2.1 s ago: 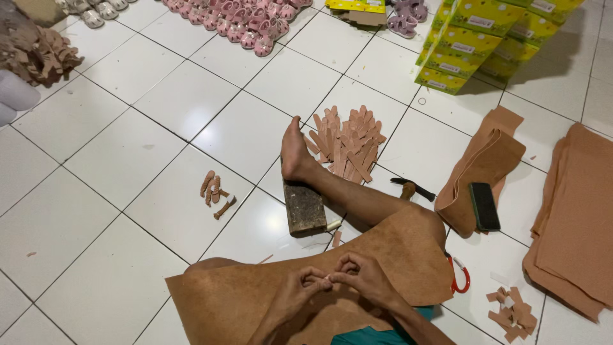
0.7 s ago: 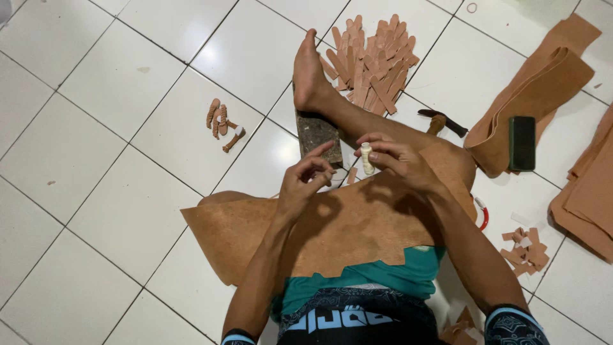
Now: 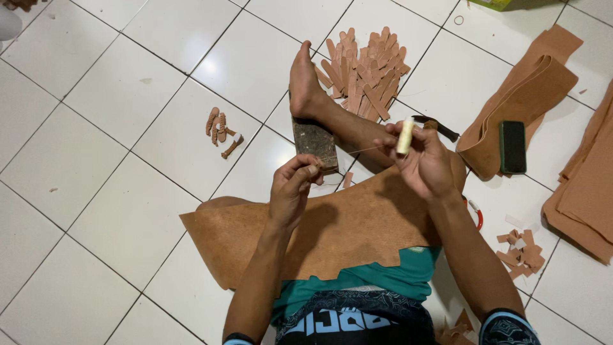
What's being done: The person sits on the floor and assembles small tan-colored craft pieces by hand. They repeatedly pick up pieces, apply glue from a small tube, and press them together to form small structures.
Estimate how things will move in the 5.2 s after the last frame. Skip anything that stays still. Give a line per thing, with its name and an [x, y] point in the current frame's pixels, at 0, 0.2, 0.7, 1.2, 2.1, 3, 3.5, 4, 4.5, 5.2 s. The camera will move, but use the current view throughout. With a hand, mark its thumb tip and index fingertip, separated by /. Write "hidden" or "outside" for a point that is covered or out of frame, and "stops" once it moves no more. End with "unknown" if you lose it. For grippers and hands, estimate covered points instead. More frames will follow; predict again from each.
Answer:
cream thread spool: [405, 137] [400, 145] [360, 168] [363, 186] [393, 199] [371, 202] [363, 207] [364, 178] [372, 163] [345, 173]
small braided tan leather piece: [321, 168] [320, 165] [336, 172] [325, 165] [321, 160] [343, 188] [330, 188] [343, 190] [341, 231] [327, 186]
left hand: [311, 167]/[317, 165] [317, 167]/[320, 164] [334, 179]/[334, 173] [318, 163]/[325, 157] [315, 160]/[321, 155] [346, 188]/[345, 182] [333, 189]/[333, 187] [339, 198]/[342, 194] [352, 246]/[361, 200] [342, 188]/[336, 152]
right hand: [419, 129]/[399, 133] [388, 150]/[379, 146] [341, 169]/[341, 162] [344, 184]/[344, 178] [371, 196]/[370, 190] [351, 201]/[349, 195] [343, 207]/[343, 201] [344, 177]/[344, 179] [351, 160]/[352, 169] [346, 182]/[354, 169]

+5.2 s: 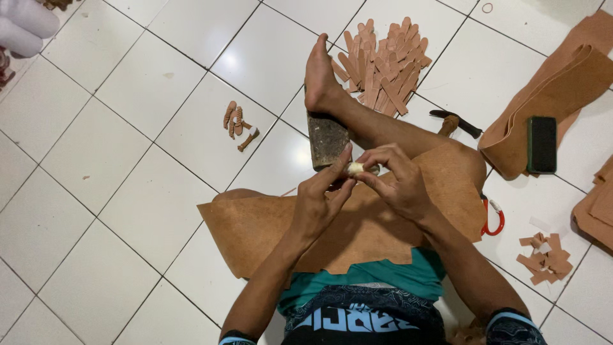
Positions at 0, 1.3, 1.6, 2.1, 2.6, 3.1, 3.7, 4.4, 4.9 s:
cream thread spool: [356, 169] [375, 172] [370, 219] [359, 181] [357, 187] [380, 182] [360, 159] [363, 165] [363, 165]
small braided tan leather piece: [338, 181] [341, 162] [282, 158] [329, 173] [325, 195] [246, 127] stops
left hand: [354, 183]/[348, 147] [340, 169]/[327, 149] [289, 154]/[275, 146] [313, 167]/[316, 162] [320, 197]/[323, 188] [260, 151]/[256, 147] [293, 184]/[295, 178] [314, 166]/[314, 159] [333, 163]/[333, 170]
right hand: [358, 178]/[366, 164] [359, 169]/[355, 152] [352, 203]/[346, 205] [338, 182]/[341, 178] [342, 189]/[338, 179] [366, 176]/[367, 176] [357, 154]/[361, 148] [382, 107]/[382, 109] [340, 162]/[343, 170]

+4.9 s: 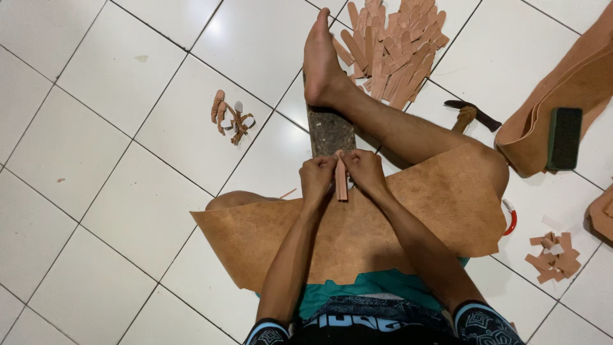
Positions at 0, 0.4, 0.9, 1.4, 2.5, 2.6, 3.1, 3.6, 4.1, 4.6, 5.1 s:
left hand: [335, 156]/[334, 162] [335, 154]/[333, 163] [335, 159]/[335, 164] [338, 167]/[332, 169] [335, 166]/[335, 169] [332, 165]/[335, 170] [335, 167]/[338, 169] [337, 169]/[339, 175] [337, 169]/[339, 169] [337, 170]/[338, 170] [338, 170]/[333, 166]
right hand: [342, 154]/[345, 161] [338, 152]/[344, 164] [341, 158]/[343, 164] [342, 162]/[341, 172] [343, 166]/[343, 165] [343, 167]/[345, 166] [341, 168]/[340, 168] [343, 167]/[342, 168] [343, 167]/[342, 169] [345, 166]/[343, 166] [342, 166]/[341, 174]

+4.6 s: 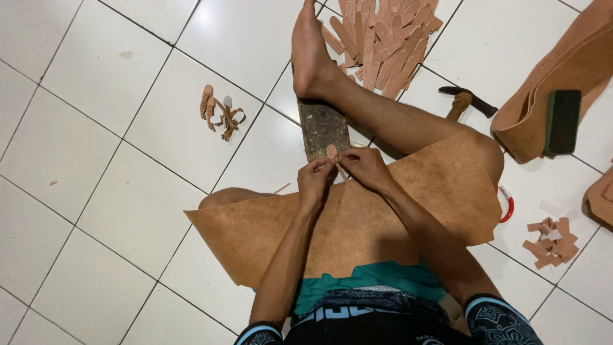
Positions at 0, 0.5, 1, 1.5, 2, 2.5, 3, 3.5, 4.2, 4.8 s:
right hand: [340, 158]/[339, 157] [338, 157]/[336, 165] [340, 161]/[338, 162] [337, 162]/[339, 161] [337, 162]/[336, 165] [337, 163]/[338, 162] [341, 161]/[340, 159] [340, 162]/[337, 170] stops

